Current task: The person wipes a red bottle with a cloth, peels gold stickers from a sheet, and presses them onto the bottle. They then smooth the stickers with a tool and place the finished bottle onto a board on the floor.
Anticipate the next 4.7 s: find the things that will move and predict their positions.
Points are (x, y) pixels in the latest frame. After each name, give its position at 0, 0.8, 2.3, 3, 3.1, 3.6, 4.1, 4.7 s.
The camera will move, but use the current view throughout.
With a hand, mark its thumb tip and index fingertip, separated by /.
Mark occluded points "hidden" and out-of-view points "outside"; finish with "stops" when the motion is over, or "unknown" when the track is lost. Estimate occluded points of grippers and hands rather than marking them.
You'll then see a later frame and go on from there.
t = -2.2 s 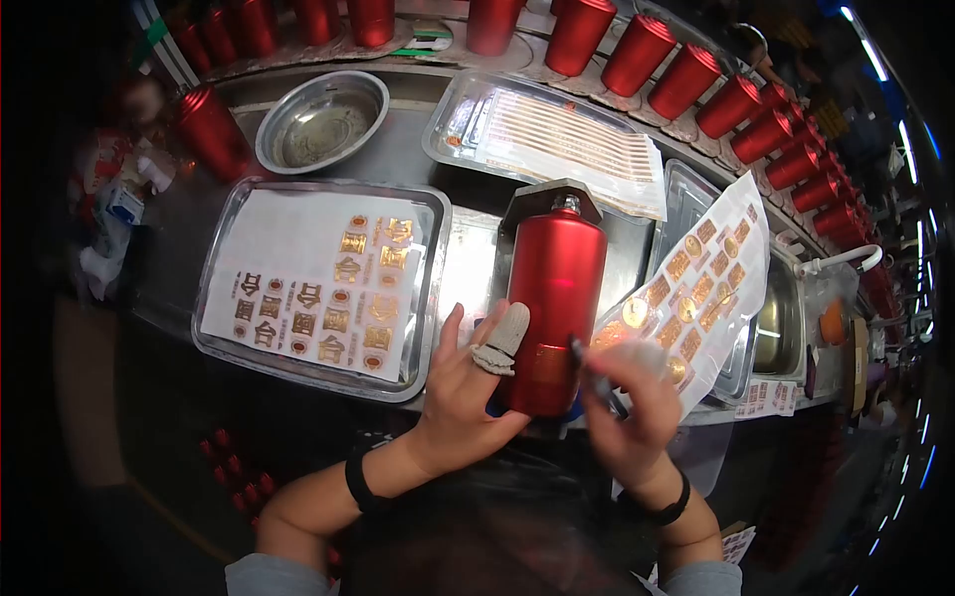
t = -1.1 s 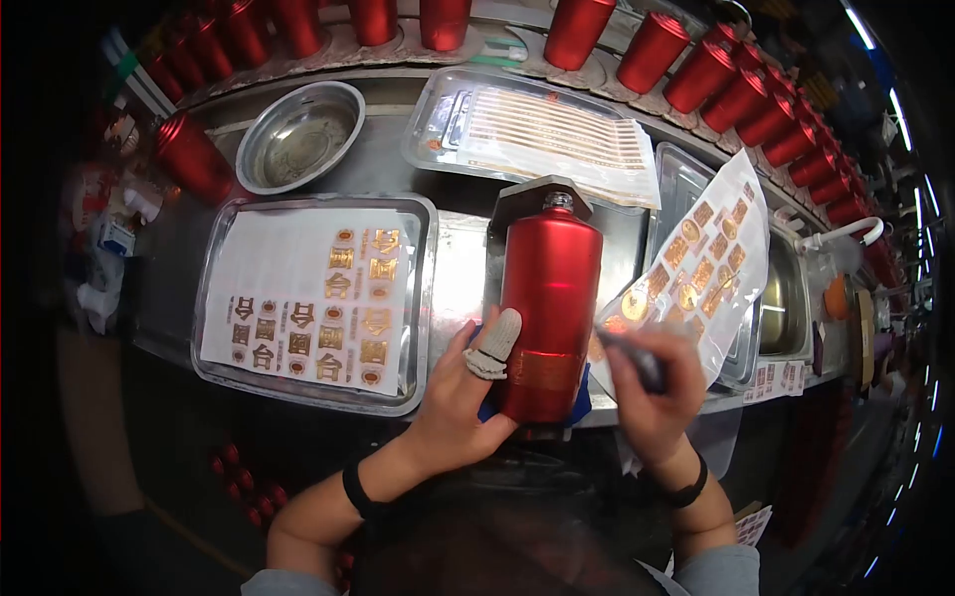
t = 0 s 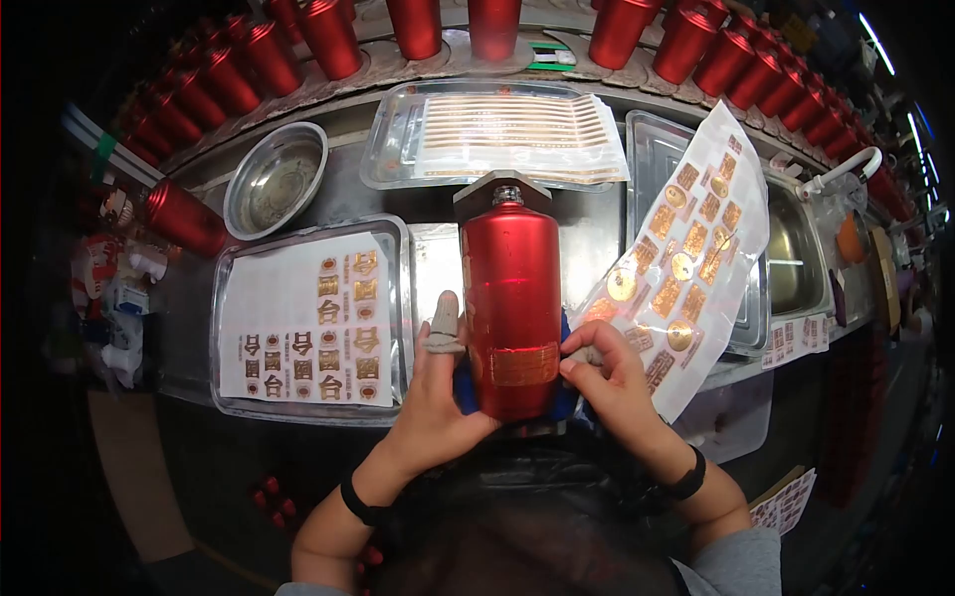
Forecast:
left hand: (513, 411)/(462, 311) (499, 381)/(443, 290) (515, 361)/(455, 287) (512, 358)/(457, 284) (511, 359)/(456, 284) (517, 365)/(464, 286) stops

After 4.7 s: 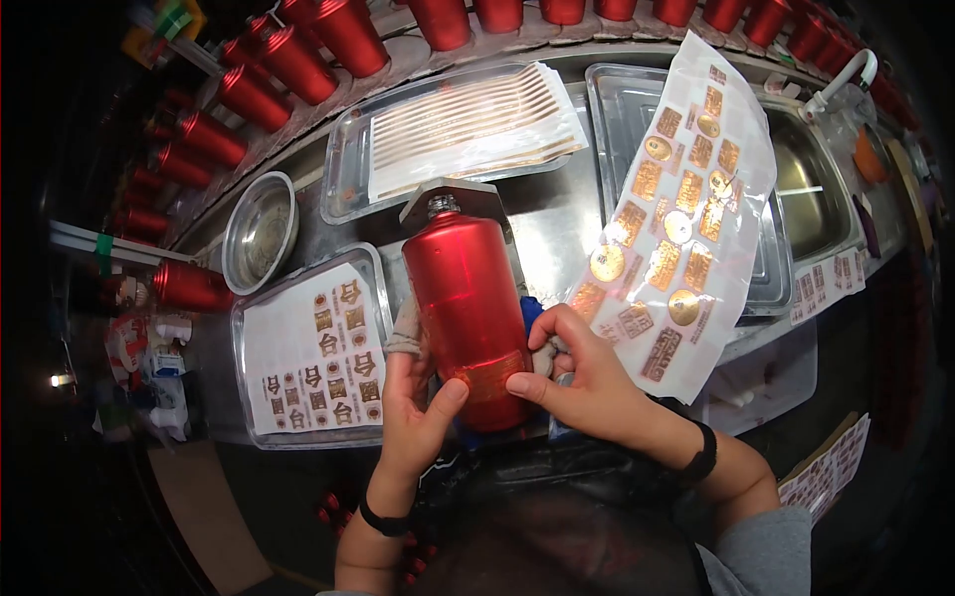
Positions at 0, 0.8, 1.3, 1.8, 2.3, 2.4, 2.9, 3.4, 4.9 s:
blue scraper card: hidden hidden hidden hidden (562, 363) (489, 400) (546, 376) (467, 451) (487, 396)
right hand: (512, 378)/(537, 350) (513, 364)/(538, 351) (515, 371)/(537, 348) (509, 372)/(538, 351) (551, 356)/(559, 332) (483, 399)/(486, 369) (528, 369)/(542, 343) (463, 449)/(431, 440) (472, 379)/(489, 358)

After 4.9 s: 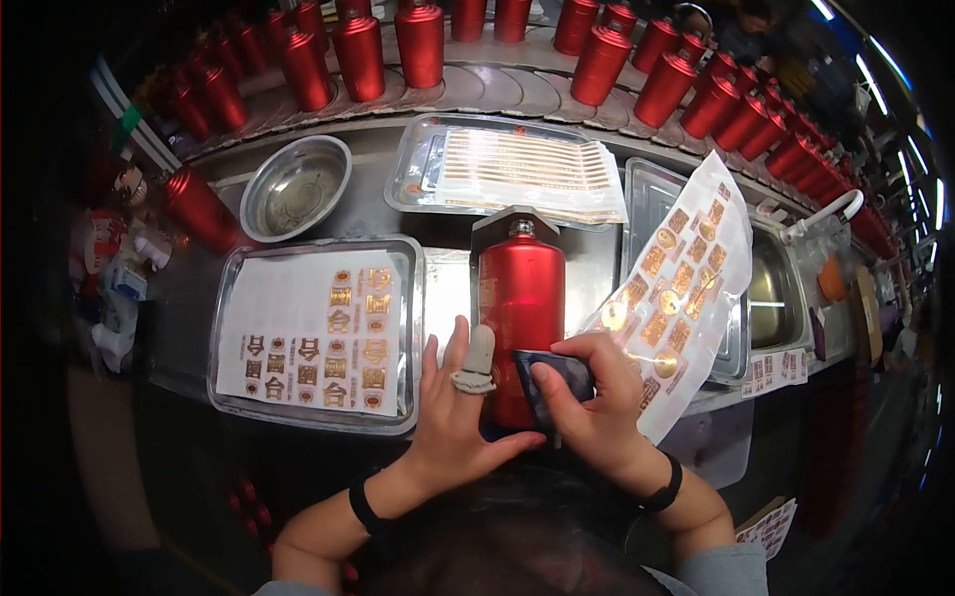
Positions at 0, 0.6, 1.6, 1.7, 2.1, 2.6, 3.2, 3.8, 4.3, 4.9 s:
blue scraper card: (551, 384) (605, 384) (592, 366) (569, 375) (548, 381) (575, 422) (591, 385) (557, 428) (584, 406) (633, 223)
left hand: (531, 434)/(494, 338) (518, 420)/(482, 320) (509, 411)/(546, 385) (501, 419)/(530, 390) (495, 421)/(478, 352) (493, 415)/(490, 348) (498, 408)/(496, 339) (508, 415)/(515, 336) (511, 419)/(543, 345) (489, 429)/(440, 319)
right hand: (539, 369)/(561, 353) (588, 368)/(602, 360) (582, 376)/(602, 353) (570, 391)/(576, 370) (558, 411)/(543, 392) (561, 424)/(568, 405) (568, 392)/(582, 373) (556, 434)/(563, 421) (555, 429)/(564, 413) (612, 182)/(630, 195)

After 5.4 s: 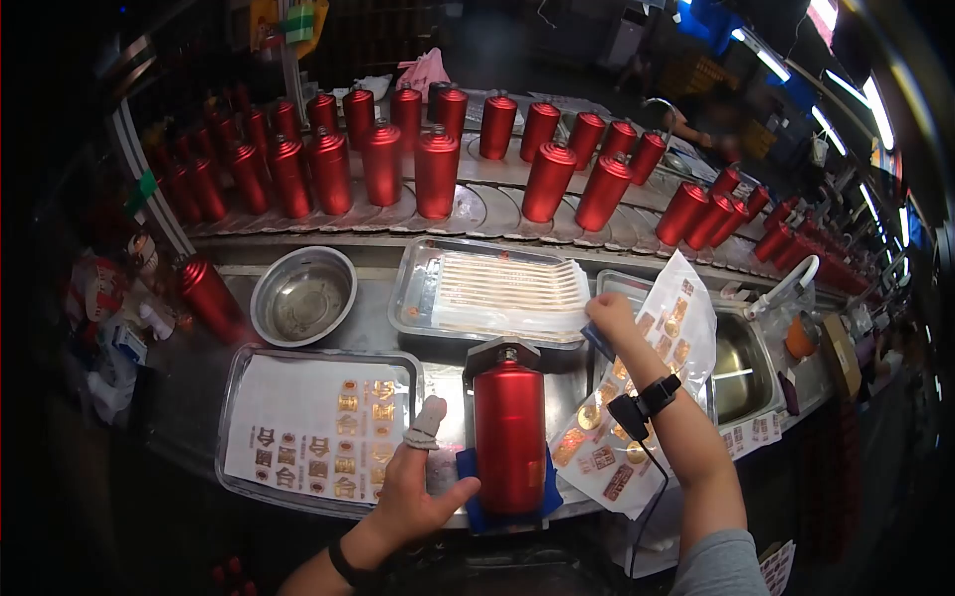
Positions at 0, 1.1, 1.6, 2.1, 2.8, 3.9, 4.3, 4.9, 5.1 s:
blue scraper card: (598, 340) (652, 492) hidden hidden hidden hidden hidden hidden hidden
thin gold strip sticker: hidden (570, 468) (573, 530) (529, 511) (534, 504) (533, 503) (546, 501) (543, 499) (527, 505)
left hand: (473, 484)/(439, 410) (508, 484)/(519, 425) (560, 535)/(571, 507) (498, 515)/(496, 477) (509, 505)/(464, 449) (498, 528)/(505, 514) (522, 517)/(527, 516) (521, 513)/(526, 514) (510, 513)/(503, 512)
right hand: (587, 305)/(587, 311) (641, 460)/(628, 457) (576, 534)/(572, 528) (555, 510)/(558, 512) (565, 500)/(567, 503) (555, 498)/(559, 501) (553, 498)/(555, 499) stops

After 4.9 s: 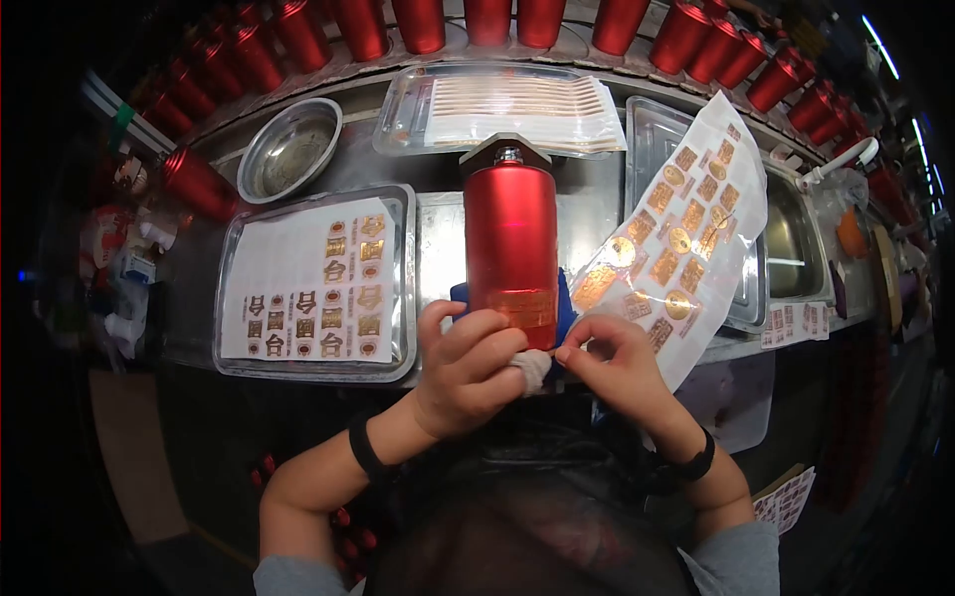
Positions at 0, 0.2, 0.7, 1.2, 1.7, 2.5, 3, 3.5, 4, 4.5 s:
thin gold strip sticker: (551, 352) (528, 359) (534, 358) (532, 359) (529, 360) (535, 360) (545, 357) (535, 358) (529, 358) (522, 357)
rectangular gold text sticker: hidden hidden hidden (545, 307) (529, 310) (517, 310) (512, 308) (495, 308) (488, 303) hidden
left hand: (520, 369)/(523, 370) (506, 369)/(493, 364) (508, 369)/(503, 367) (503, 367)/(497, 363) (504, 364)/(496, 353) (512, 365)/(512, 360) (524, 364)/(522, 365) (526, 365)/(517, 359) (528, 366)/(537, 364) (488, 365)/(482, 352)
right hand: (560, 353)/(566, 355) (557, 357)/(564, 356) (556, 353)/(564, 354) (558, 358)/(567, 359) (554, 364)/(563, 365) (554, 366)/(561, 366) (553, 357)/(560, 359) (550, 361)/(558, 360) (552, 356)/(558, 356) (525, 362)/(553, 348)

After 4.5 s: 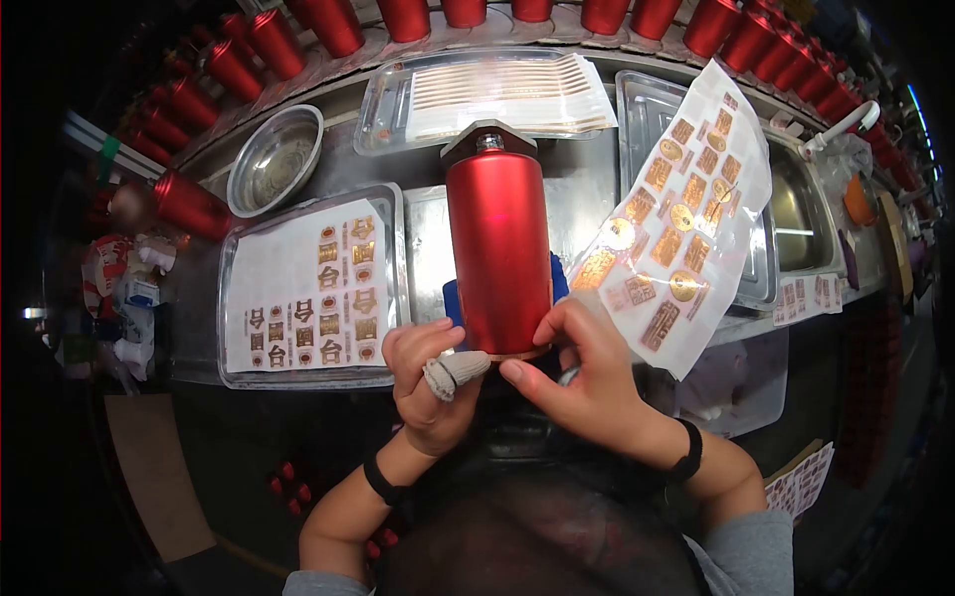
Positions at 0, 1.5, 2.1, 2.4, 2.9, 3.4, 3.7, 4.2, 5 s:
blue scraper card: hidden hidden hidden hidden (681, 317) (749, 141) (742, 132) (754, 127) (783, 241)
small square sticker: (730, 101) (730, 101) (730, 101) (730, 101) (730, 101) (730, 101) (730, 101) (738, 102) (747, 125)
left hand: (483, 363)/(473, 352) (507, 374)/(518, 367) (516, 364)/(524, 306) (518, 352)/(511, 298) (501, 354)/(499, 298) (494, 356)/(502, 301) (499, 358)/(496, 306) (506, 360)/(495, 306) (495, 360)/(494, 303)
right hand: (518, 360)/(547, 343) (550, 351)/(557, 338) (571, 375)/(553, 363) (556, 393)/(550, 379) (665, 238)/(660, 225) (747, 115)/(753, 112) (731, 104)/(747, 109) (738, 105)/(750, 106) (775, 220)/(784, 217)

